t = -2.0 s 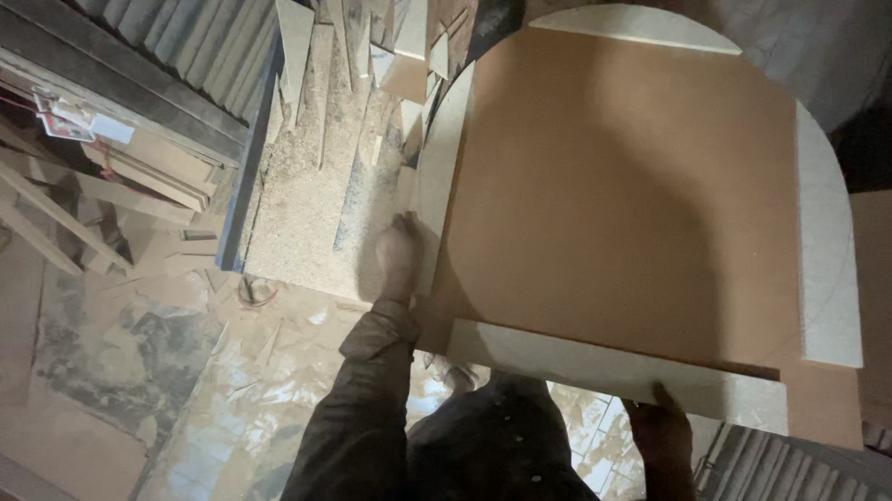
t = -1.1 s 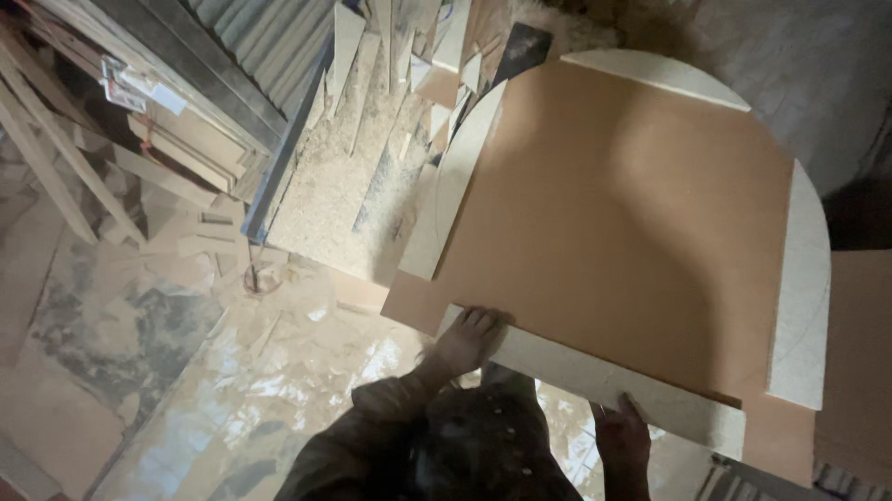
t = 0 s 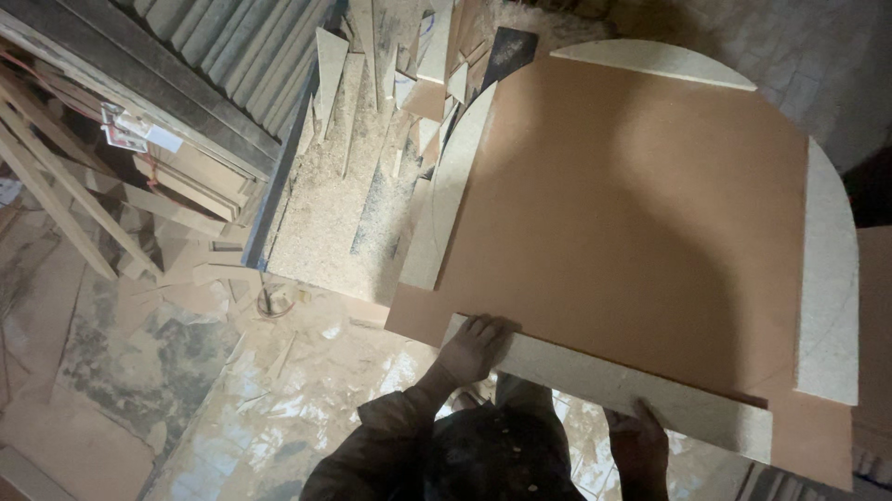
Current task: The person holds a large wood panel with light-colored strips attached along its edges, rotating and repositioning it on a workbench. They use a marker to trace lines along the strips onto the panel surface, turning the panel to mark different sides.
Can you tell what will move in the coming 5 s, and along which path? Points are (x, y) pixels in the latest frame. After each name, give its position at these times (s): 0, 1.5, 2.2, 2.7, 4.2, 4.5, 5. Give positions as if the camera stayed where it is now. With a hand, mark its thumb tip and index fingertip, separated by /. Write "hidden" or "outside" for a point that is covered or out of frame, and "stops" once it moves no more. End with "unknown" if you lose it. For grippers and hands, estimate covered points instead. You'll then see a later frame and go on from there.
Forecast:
large brown wood panel with light edge strips: (633, 239) (616, 268) (606, 248) (616, 230) (616, 232) (621, 218) (641, 155)
left hand: (500, 354)/(513, 327) (497, 398)/(507, 362) (502, 361)/(514, 329) (503, 346)/(519, 318) (491, 343)/(501, 308) (484, 332)/(500, 291) (492, 264)/(513, 230)
right hand: (615, 405)/(622, 403) (614, 434)/(627, 425) (644, 402)/(633, 378) (655, 386)/(656, 361) (627, 389)/(609, 371) (626, 379)/(618, 362) (630, 317)/(625, 305)

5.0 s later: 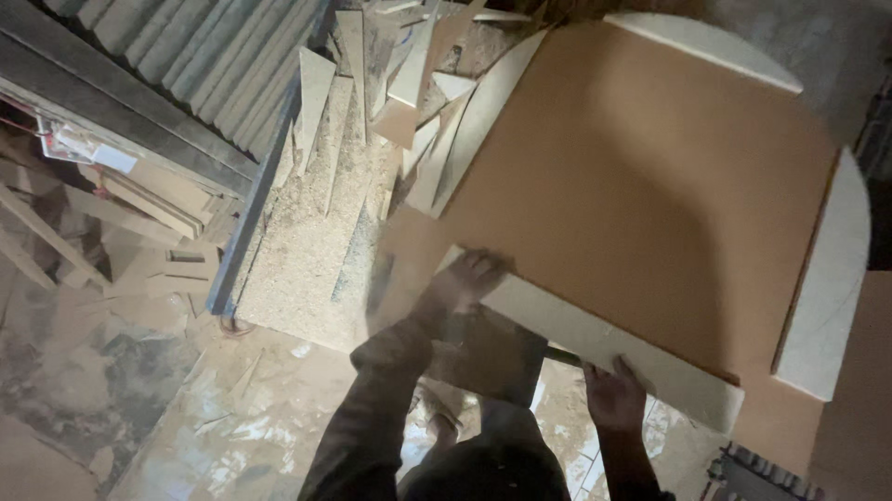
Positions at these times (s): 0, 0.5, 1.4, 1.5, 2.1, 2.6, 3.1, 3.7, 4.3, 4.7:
large brown wood panel with light edge strips: (638, 198) (660, 188) (602, 273) (596, 275) (587, 266) (590, 262) (583, 263) (582, 267) (580, 271) (586, 262)
left hand: (482, 300)/(505, 266) (502, 267)/(520, 245) (471, 392)/(455, 360) (460, 382)/(435, 371) (461, 341)/(466, 354) (456, 329)/(457, 333) (447, 320)/(449, 320) (462, 330)/(464, 333) (453, 326)/(448, 330) (452, 314)/(439, 307)
right hand: (618, 358)/(612, 344) (651, 335)/(641, 320) (788, 407)/(771, 410) (792, 416)/(773, 409) (771, 436)/(769, 425) (767, 445)/(767, 423) (754, 443)/(747, 429) (712, 439)/(709, 432) (677, 451)/(687, 445) (684, 439)/(665, 449)

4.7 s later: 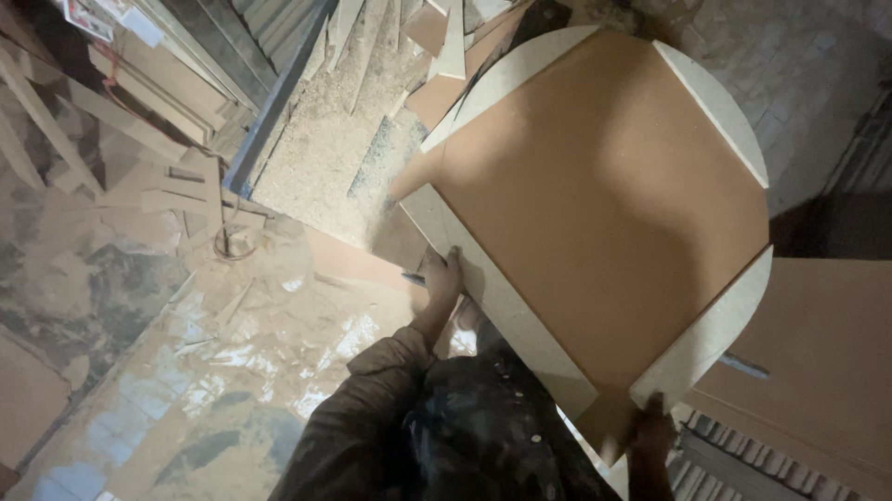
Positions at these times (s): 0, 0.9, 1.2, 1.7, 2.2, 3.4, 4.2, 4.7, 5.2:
large brown wood panel with light edge strips: (592, 212) (629, 167) (645, 132) (614, 198) (607, 211) (600, 208) (600, 203) (615, 173) (615, 194)
left hand: (455, 249)/(442, 243) (467, 175)/(462, 178) (484, 133)/(475, 136) (452, 241)/(446, 233) (454, 229)/(449, 229) (454, 229)/(446, 218) (455, 218)/(451, 219) (471, 172)/(464, 188) (457, 207)/(451, 205)
right hand: (662, 388)/(642, 399) (658, 342)/(650, 336) (653, 312)/(656, 308) (655, 383)/(655, 374) (646, 387)/(635, 390) (560, 402)/(571, 384) (539, 406)/(554, 380) (570, 348)/(557, 348) (597, 382)/(593, 364)

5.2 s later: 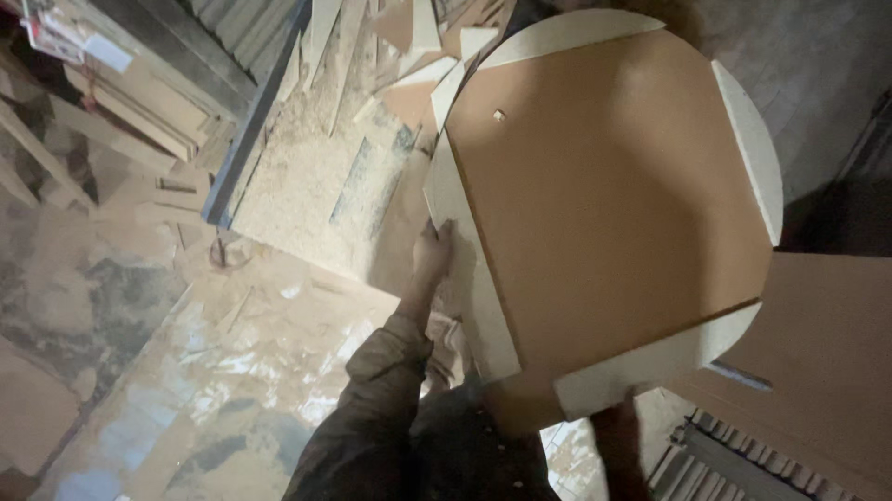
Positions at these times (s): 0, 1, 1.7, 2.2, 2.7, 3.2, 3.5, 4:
large brown wood panel with light edge strips: (610, 203) (605, 217) (612, 187) (604, 209) (603, 212) (595, 208) (596, 199) (590, 213)
left hand: (447, 220)/(442, 217) (443, 261)/(435, 269) (452, 208)/(443, 217) (438, 234)/(432, 244) (416, 263)/(408, 272) (407, 232)/(401, 240) (405, 201)/(401, 210) (403, 204)/(397, 220)
right hand: (594, 395)/(590, 376) (617, 387)/(601, 377) (610, 351)/(598, 344) (593, 385)/(576, 372) (567, 381)/(556, 371) (542, 369)/(525, 365) (559, 359)/(544, 353) (575, 374)/(556, 366)

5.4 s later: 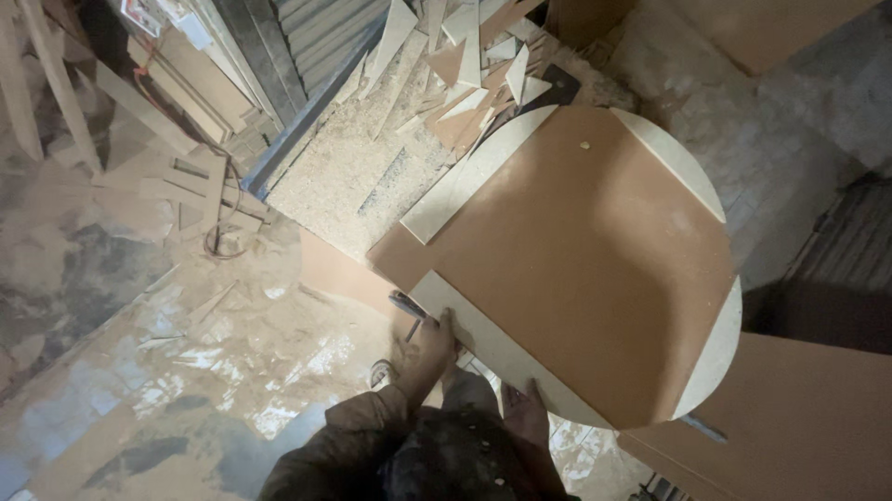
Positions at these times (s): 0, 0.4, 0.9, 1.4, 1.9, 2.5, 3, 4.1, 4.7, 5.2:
large brown wood panel with light edge strips: (574, 264) (575, 263) (585, 252) (628, 196) (609, 224) (587, 266) (581, 260) (578, 252) (578, 261) (577, 262)
left hand: (447, 311)/(449, 324) (445, 308)/(441, 318) (447, 288)/(442, 291) (490, 210)/(476, 207) (478, 273)/(469, 281) (464, 339)/(468, 353) (452, 314)/(456, 335) (431, 265)/(427, 279) (432, 267)/(430, 275) (434, 270)/(431, 270)
right hand: (536, 378)/(519, 371) (534, 377)/(512, 373) (533, 366)/(517, 357) (551, 282)/(537, 278) (630, 356)/(629, 353) (662, 399)/(682, 388) (650, 395)/(668, 385) (667, 365)/(647, 366) (666, 388)/(644, 383) (671, 392)/(648, 386)

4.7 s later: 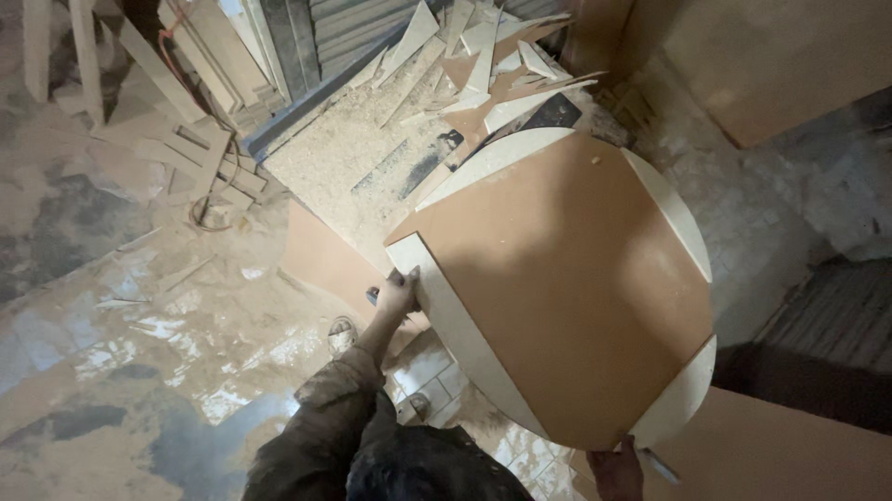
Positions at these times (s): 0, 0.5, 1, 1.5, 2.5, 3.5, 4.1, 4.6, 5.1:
large brown wood panel with light edge strips: (560, 285) (559, 286) (558, 288) (553, 287) (586, 256) (570, 283) (574, 285) (575, 289) (570, 295)
left hand: (417, 269)/(414, 278) (419, 271)/(415, 272) (415, 260)/(410, 263) (426, 275)/(421, 276) (463, 225)/(453, 239) (430, 242)/(422, 242) (427, 232)/(420, 230) (427, 260)/(422, 251) (431, 252)/(425, 265)
right hand: (631, 426)/(609, 419) (635, 431)/(613, 422) (601, 442)/(594, 430) (595, 442)/(582, 430) (590, 391)/(576, 380) (624, 436)/(602, 410) (546, 447)/(557, 439) (521, 454)/(535, 439) (505, 462)/(508, 449)

